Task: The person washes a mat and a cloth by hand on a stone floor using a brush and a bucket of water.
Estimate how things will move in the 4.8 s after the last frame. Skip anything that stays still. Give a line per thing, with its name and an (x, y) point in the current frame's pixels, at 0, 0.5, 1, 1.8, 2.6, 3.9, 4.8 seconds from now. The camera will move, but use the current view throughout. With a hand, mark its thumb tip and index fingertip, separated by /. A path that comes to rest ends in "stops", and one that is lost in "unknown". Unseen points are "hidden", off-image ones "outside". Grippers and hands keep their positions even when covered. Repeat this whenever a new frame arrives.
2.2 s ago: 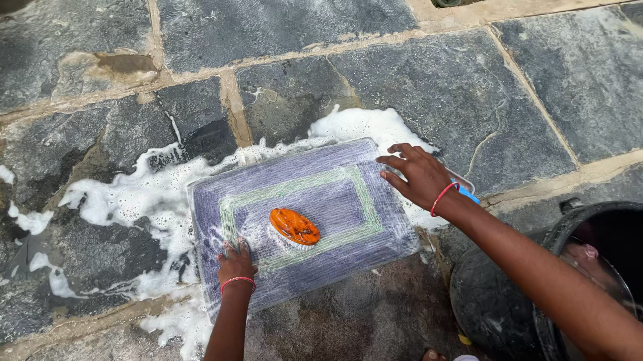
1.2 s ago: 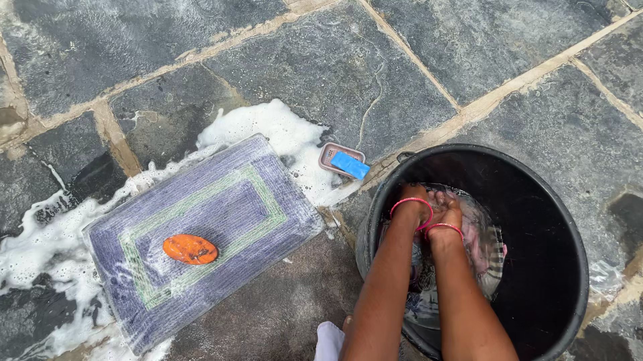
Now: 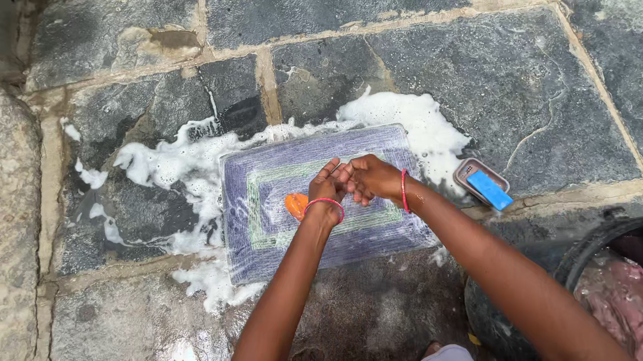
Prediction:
orange scrub brush: (297, 206) (292, 208) (344, 175) (310, 161) (301, 148) (229, 191) (270, 211)
left hand: (337, 176)/(337, 159) (277, 242)/(246, 228) (293, 257)/(245, 236) (291, 256)/(242, 226) (291, 254)/(241, 222) (281, 250)/(243, 224) (271, 254)/(248, 228)
right hand: (353, 174)/(348, 182) (296, 228)/(286, 204) (335, 190)/(339, 170) (304, 178)/(306, 159) (295, 164)/(297, 145) (234, 211)/(221, 193) (267, 229)/(263, 206)

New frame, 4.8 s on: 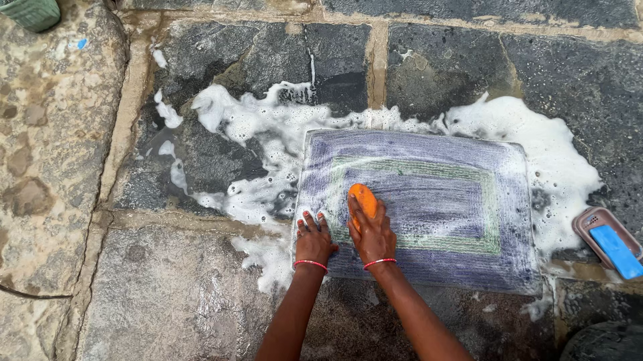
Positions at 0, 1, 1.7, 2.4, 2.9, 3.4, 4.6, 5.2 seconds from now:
orange scrub brush: (363, 205) (368, 232) (372, 264) (553, 265) (422, 267) (367, 268) (328, 193) (400, 191)
left hand: (338, 247)/(319, 213) (336, 249)/(318, 214) (334, 249)/(316, 214) (334, 248)/(315, 214) (328, 253)/(317, 212) (316, 228)/(313, 209) (294, 202)/(307, 183) (307, 186)/(307, 178)
right hand: (348, 222)/(351, 196) (359, 251)/(360, 223) (361, 282)/(368, 256) (524, 262)/(559, 256) (407, 278)/(413, 254) (349, 282)/(360, 254) (324, 211)/(320, 185) (280, 252)/(277, 227)

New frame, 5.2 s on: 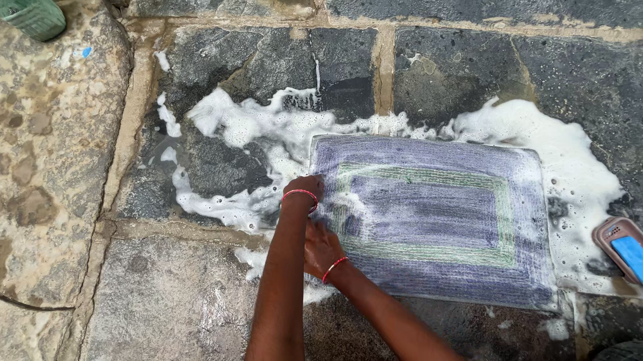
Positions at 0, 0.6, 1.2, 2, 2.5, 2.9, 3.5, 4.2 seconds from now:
purple mat with green rectangle: (423, 216) (423, 216) (423, 216) (425, 207) (436, 179) (452, 79) (431, 177) (435, 198)
orange scrub brush: (424, 199) (502, 198) (544, 168) (588, 249) (588, 249) (588, 249) (611, 262) (410, 185)
left hand: (322, 190)/(322, 181) (341, 224)/(321, 172) (341, 225)/(321, 169) (338, 148)/(323, 146) (326, 106)/(319, 101) (292, 84)/(293, 80) (295, 218)/(310, 208) (321, 215)/(330, 208)
right hand: (295, 259)/(292, 233) (475, 205)/(503, 184) (513, 175)/(537, 155) (521, 172)/(538, 175) (580, 122)/(580, 126) (611, 102)/(613, 99) (581, 256)/(635, 252) (391, 199)/(408, 168)

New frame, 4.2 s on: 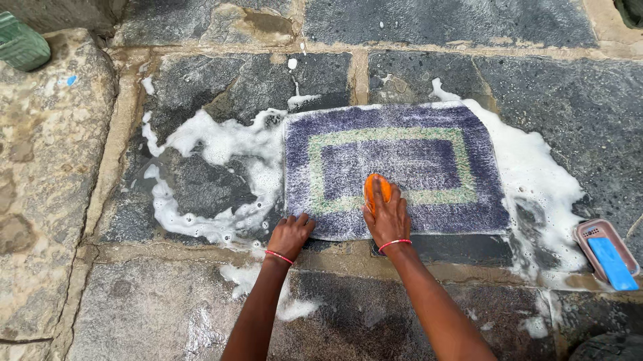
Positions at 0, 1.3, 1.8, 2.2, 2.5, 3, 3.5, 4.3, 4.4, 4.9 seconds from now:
purple mat with green rectangle: (390, 168) (390, 168) (390, 168) (390, 168) (390, 168) (390, 168) (390, 168) (390, 168) (390, 168) (383, 186)
orange scrub brush: (378, 193) (498, 207) (372, 229) (446, 219) (327, 244) (428, 203) (479, 208) (472, 186) (498, 187) (552, 236)
left hand: (301, 231)/(308, 225) (290, 271)/(283, 221) (287, 270)/(282, 219) (288, 272)/(282, 218) (286, 271)/(281, 219) (285, 270)/(282, 217) (284, 269)/(280, 215) (285, 270)/(280, 215) (286, 270)/(282, 215) (286, 239)/(280, 211)
right hand: (365, 210)/(377, 179) (477, 212)/(496, 193) (362, 244)/(365, 217) (424, 229)/(440, 206) (319, 265)/(314, 236) (411, 216)/(420, 190) (461, 220)/(473, 196) (454, 192)/(467, 170) (483, 192)/(500, 172) (473, 209)/(499, 201)

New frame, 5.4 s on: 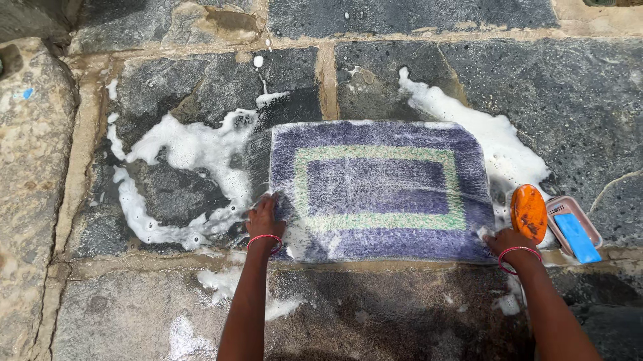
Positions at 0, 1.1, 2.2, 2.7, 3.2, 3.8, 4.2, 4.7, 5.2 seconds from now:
orange scrub brush: (528, 214) (342, 202) (438, 184) (288, 216) (423, 167) (359, 144) (294, 195) (299, 232) (291, 217)
left hand: (281, 225)/(273, 195) (286, 251)/(282, 221) (315, 259)/(297, 222) (308, 253)/(292, 231) (312, 269)/(306, 244) (318, 279)/(314, 244) stops
right hand: (479, 234)/(496, 245) (330, 223)/(329, 199) (421, 194)/(430, 174) (287, 231)/(281, 209) (405, 175)/(415, 156) (343, 162)/(343, 141) (295, 213)/(283, 200) (304, 252)/(289, 239) (292, 237)/(279, 222)

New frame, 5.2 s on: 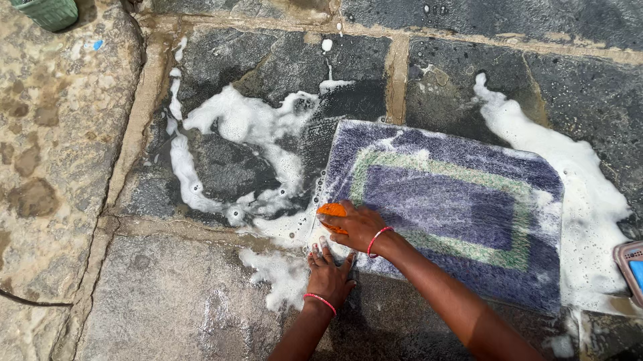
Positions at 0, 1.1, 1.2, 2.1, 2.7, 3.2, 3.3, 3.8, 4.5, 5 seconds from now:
purple mat with green rectangle: (440, 209) (440, 209) (440, 209) (440, 209) (442, 215) (392, 214) (383, 214) (374, 218) stops
orange scrub brush: (335, 217) (390, 188) (428, 191) (542, 252) (533, 238) (391, 210) (322, 239) (485, 185) (463, 152) (326, 182)
left hand: (354, 285)/(350, 252) (346, 250)/(352, 209) (345, 247)/(353, 205) (341, 241)/(350, 206) (328, 193)/(318, 188) (273, 218)/(261, 217) (267, 223)/(252, 222) (256, 231)/(242, 220) (298, 262)/(280, 209) (300, 261)/(281, 205)
right hand: (334, 238)/(322, 220) (381, 208)/(381, 183) (415, 208)/(418, 183) (517, 259)/(534, 240) (506, 244)/(526, 225) (377, 227)/(381, 206) (317, 260)/(310, 238) (460, 196)/(471, 173) (445, 165)/(456, 144) (321, 204)/(315, 181)

